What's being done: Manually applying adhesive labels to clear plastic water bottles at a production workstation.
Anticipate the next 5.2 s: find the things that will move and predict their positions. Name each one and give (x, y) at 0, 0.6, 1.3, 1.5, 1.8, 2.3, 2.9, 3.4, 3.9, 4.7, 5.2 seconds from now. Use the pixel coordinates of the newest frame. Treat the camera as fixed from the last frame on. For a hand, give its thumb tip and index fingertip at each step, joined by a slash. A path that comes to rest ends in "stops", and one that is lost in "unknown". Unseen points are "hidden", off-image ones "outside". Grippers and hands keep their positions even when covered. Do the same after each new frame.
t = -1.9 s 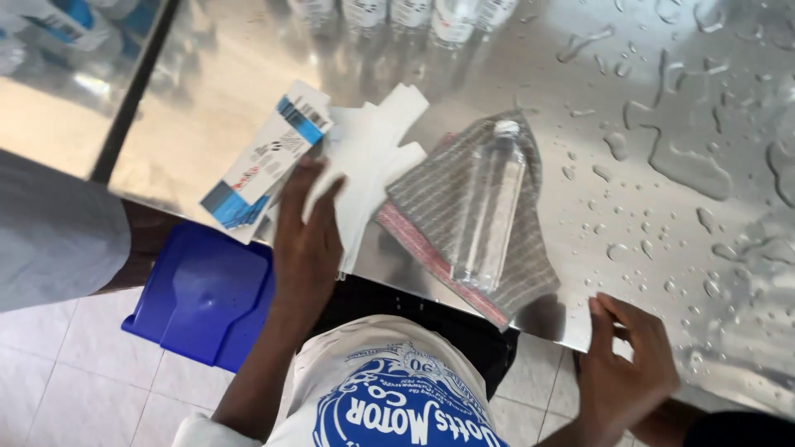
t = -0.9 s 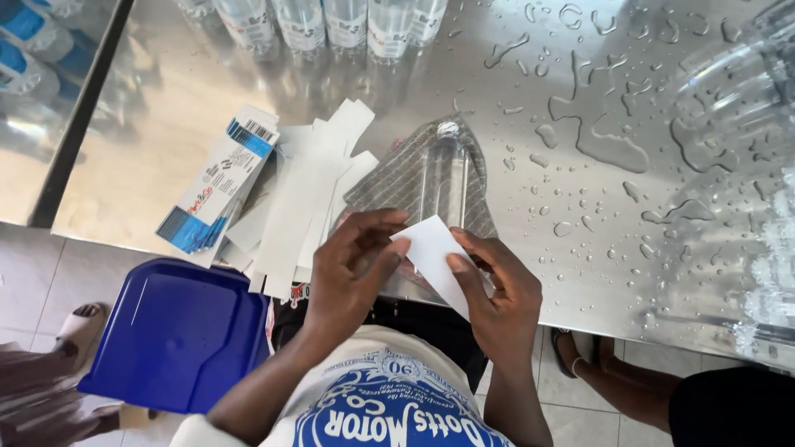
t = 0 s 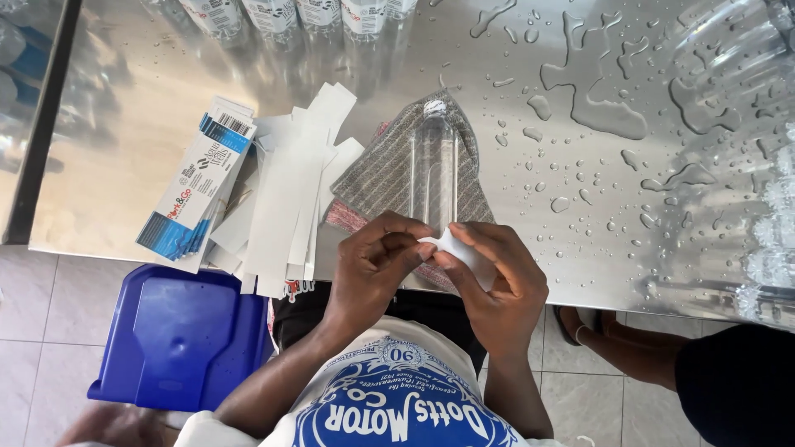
blue and white printed label: (457, 252) (457, 264) (472, 258) (456, 249) (431, 243) (529, 273) (465, 281) (472, 201) (570, 216) (425, 190) (467, 246)
white label backing strip: hidden hidden hidden hidden hidden hidden hidden (342, 174) (275, 194) (304, 191) (304, 191)
left hand: (430, 245)/(430, 229) (439, 255)/(450, 242) (434, 254)/(456, 231) (419, 242)/(438, 219) (412, 227)/(402, 200) (462, 280)/(456, 261) (458, 289)/(498, 248) (282, 161)/(311, 137) (228, 131)/(236, 112) (388, 204)/(388, 177) (389, 204)/(399, 160)
right hand: (436, 252)/(457, 225) (459, 248)/(462, 237) (463, 244)/(477, 238) (481, 250)/(485, 247) (470, 284)/(470, 275) (588, 286)/(589, 279) (474, 285)/(475, 277) (537, 224)/(528, 222) (610, 245)/(605, 236) (538, 247)/(527, 227) (489, 238)/(496, 220)

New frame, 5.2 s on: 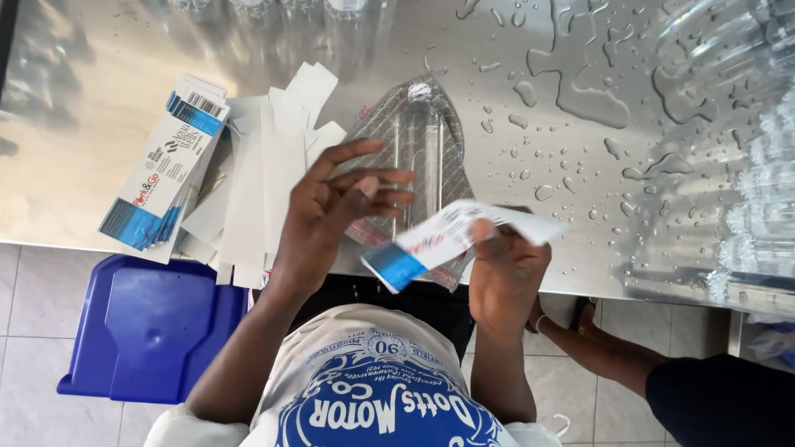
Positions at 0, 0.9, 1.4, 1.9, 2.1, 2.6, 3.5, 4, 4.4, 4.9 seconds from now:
clear plastic water bottle: (419, 161) (419, 161) (419, 161) (419, 161) (419, 161) (420, 175) (370, 227) (374, 232) (514, 237) (495, 302)
blue and white printed label: (453, 236) (426, 226) (425, 228) (421, 224) (422, 217) (453, 261) (445, 266) (439, 270) (435, 219) (443, 201)
left hand: (373, 193)/(384, 146) (397, 218)/(386, 185) (398, 219)/(389, 187) (400, 216)/(389, 183) (409, 211)/(404, 209) (362, 247)/(362, 123) (403, 241)/(369, 169) (396, 248)/(381, 163) (512, 294)/(505, 179) (440, 250)/(436, 231)
right hand: (475, 228)/(483, 210) (450, 220)/(460, 208) (449, 223)/(465, 207) (438, 218)/(450, 207) (418, 235)/(452, 204) (449, 303)/(491, 238) (380, 280)/(444, 217) (427, 301)/(456, 212) (455, 259)/(524, 202) (469, 297)/(510, 227)

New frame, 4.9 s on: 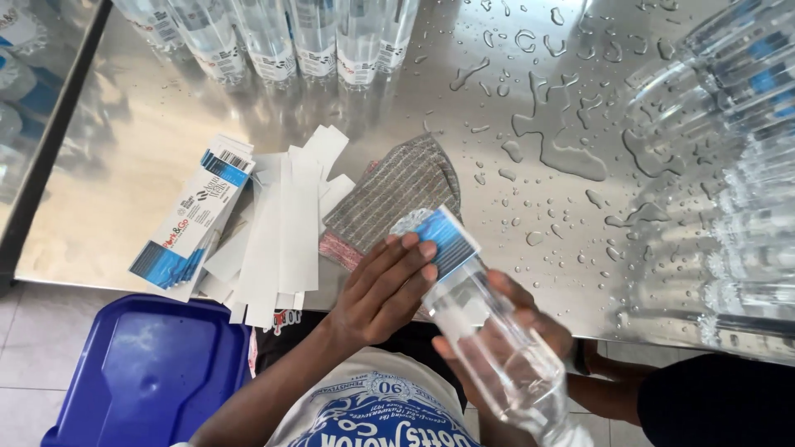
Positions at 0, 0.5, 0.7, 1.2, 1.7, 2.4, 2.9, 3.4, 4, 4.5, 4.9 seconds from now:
clear plastic water bottle: (491, 335) (427, 327) (430, 318) (314, 66) (292, 67) stops
clear plastic water bottle: hidden hidden hidden hidden hidden (732, 22) (689, 42) (448, 221) (407, 213) (407, 213) (412, 195)
blue and white printed label: (441, 245) (417, 253) (402, 240) (313, 110) (297, 100) stops
gray striped cloth with pink edge: (395, 199) (395, 199) (395, 199) (395, 199) (395, 199) (395, 199) (395, 199) (395, 199) (429, 250) (432, 228) (430, 215)
left hand: (439, 288)/(434, 269) (430, 265)/(405, 233) (423, 269)/(406, 244) (387, 255)/(356, 235) (374, 254)/(356, 239) (363, 245)/(364, 245) (377, 258)/(372, 241) (354, 230)/(326, 221) (361, 221)/(349, 223) (386, 238)/(390, 213) (431, 281)/(422, 231)
right hand: (466, 331)/(501, 266) (426, 341)/(431, 327) (426, 325)/(432, 301) (288, 99)/(328, 24) (411, 42)/outside outside (698, 11)/outside (449, 186)/(441, 111) (459, 226)/(466, 191) (439, 274)/(424, 246) (419, 261)/(436, 226)

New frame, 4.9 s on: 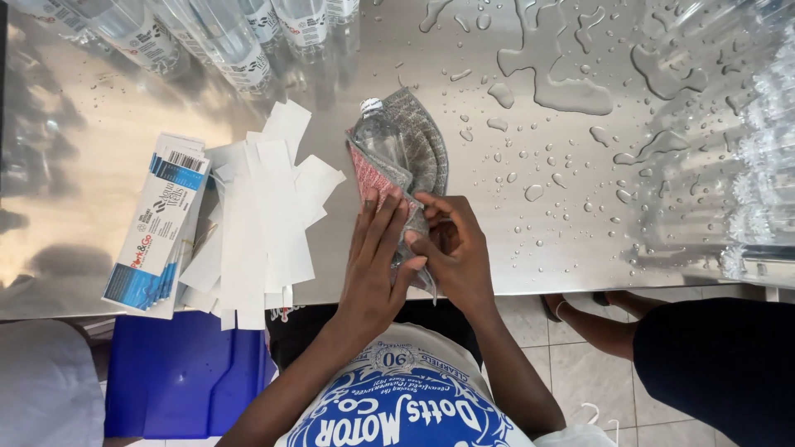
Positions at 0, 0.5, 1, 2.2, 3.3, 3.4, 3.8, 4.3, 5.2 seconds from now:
clear plastic water bottle: (386, 168) (389, 171) (392, 183) stops
blue and white printed label: hidden hidden hidden (405, 289) (432, 269) (422, 256) (426, 299) (458, 319) (490, 219)
gray striped cloth with pink edge: (404, 192) (406, 197) (396, 216) (334, 261) stops
left hand: (421, 257)/(406, 204) (414, 240)/(400, 181) (355, 250)/(330, 204) (375, 290)/(365, 249) (397, 263)/(398, 243) (367, 251)/(362, 225) (410, 277)/(388, 233) (450, 384)/(463, 294) (126, 234)/(139, 199)
right hand: (406, 238)/(421, 196) (413, 241)/(421, 194) (476, 250)/(479, 221) (420, 270)/(430, 229) (467, 260)/(470, 250) (468, 271)/(475, 258) (471, 287)/(478, 261) (474, 329)/(476, 317) (569, 224)/(568, 208)

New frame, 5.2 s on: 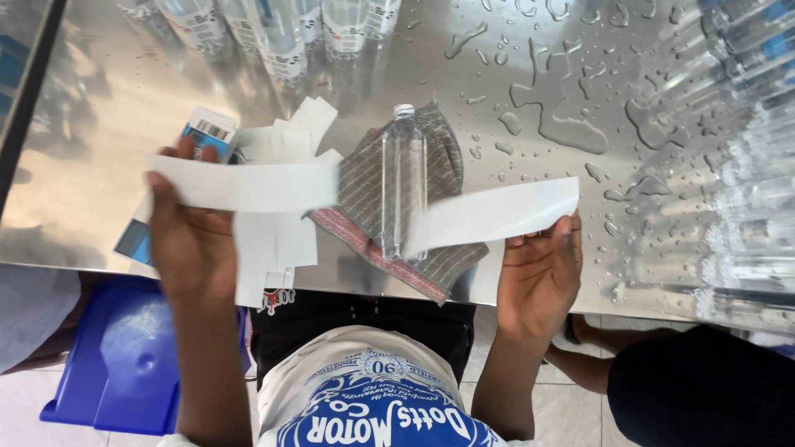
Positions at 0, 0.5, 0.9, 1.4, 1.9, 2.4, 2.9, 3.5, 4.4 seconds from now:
clear plastic water bottle: (404, 184) (404, 184) (404, 184) (404, 184) (404, 184) (404, 184) (404, 184) (404, 184) (377, 192)
blue and white printed label: (494, 214) (493, 214) (368, 229) (403, 213) (407, 214) (428, 224) (418, 211) (417, 214) (430, 262)
white label backing strip: (246, 185) (260, 157) (266, 207) stops
left hand: (158, 176)/(173, 149) (277, 166)/(285, 165) (358, 230)/(371, 213) (371, 211)/(377, 203) (385, 228)/(381, 209) (395, 231)/(388, 219) (383, 214)/(373, 193) (386, 218)/(380, 202) (352, 217)/(352, 135)
right hand: (565, 223)/(565, 210) (515, 266)/(504, 244) (438, 297)/(410, 298) (437, 284)/(436, 270) (452, 231)/(447, 235) (451, 235)/(453, 230) (436, 225)/(444, 214) (432, 224)/(440, 215) (427, 283)/(471, 228)

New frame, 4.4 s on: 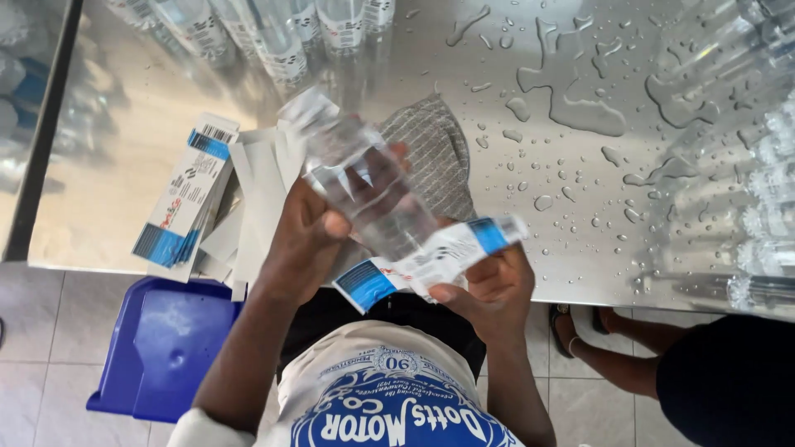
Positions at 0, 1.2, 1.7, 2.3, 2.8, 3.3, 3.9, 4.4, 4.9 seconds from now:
clear plastic water bottle: (370, 192) (335, 247) (533, 266) (421, 327) (462, 21) outside outside stops
clear plastic water bottle: hidden hidden hidden hidden hidden hidden hidden (630, 58) (420, 191)
blue and white printed label: (429, 261) (425, 277) (450, 212) (429, 233) (461, 80) outside (384, 6) stops
gray striped cloth with pink edge: (429, 161) (429, 161) (429, 161) (429, 161) (429, 161) (429, 161) (429, 161) (429, 161) (408, 225)
left hand: (340, 220)/(345, 136) (387, 262)/(385, 184) (446, 289)/(446, 278) (411, 253)/(411, 233) (401, 229)/(386, 198) (378, 232)/(368, 214) (378, 223)/(374, 213) (376, 210)/(350, 174) (357, 204)/(340, 199)
right hand: (431, 282)/(475, 224) (436, 299)/(440, 222) (473, 264)/(560, 228) (432, 315)/(437, 307) (460, 91)/(490, 65) outside outside (630, 51)/outside (408, 178)/(405, 98)

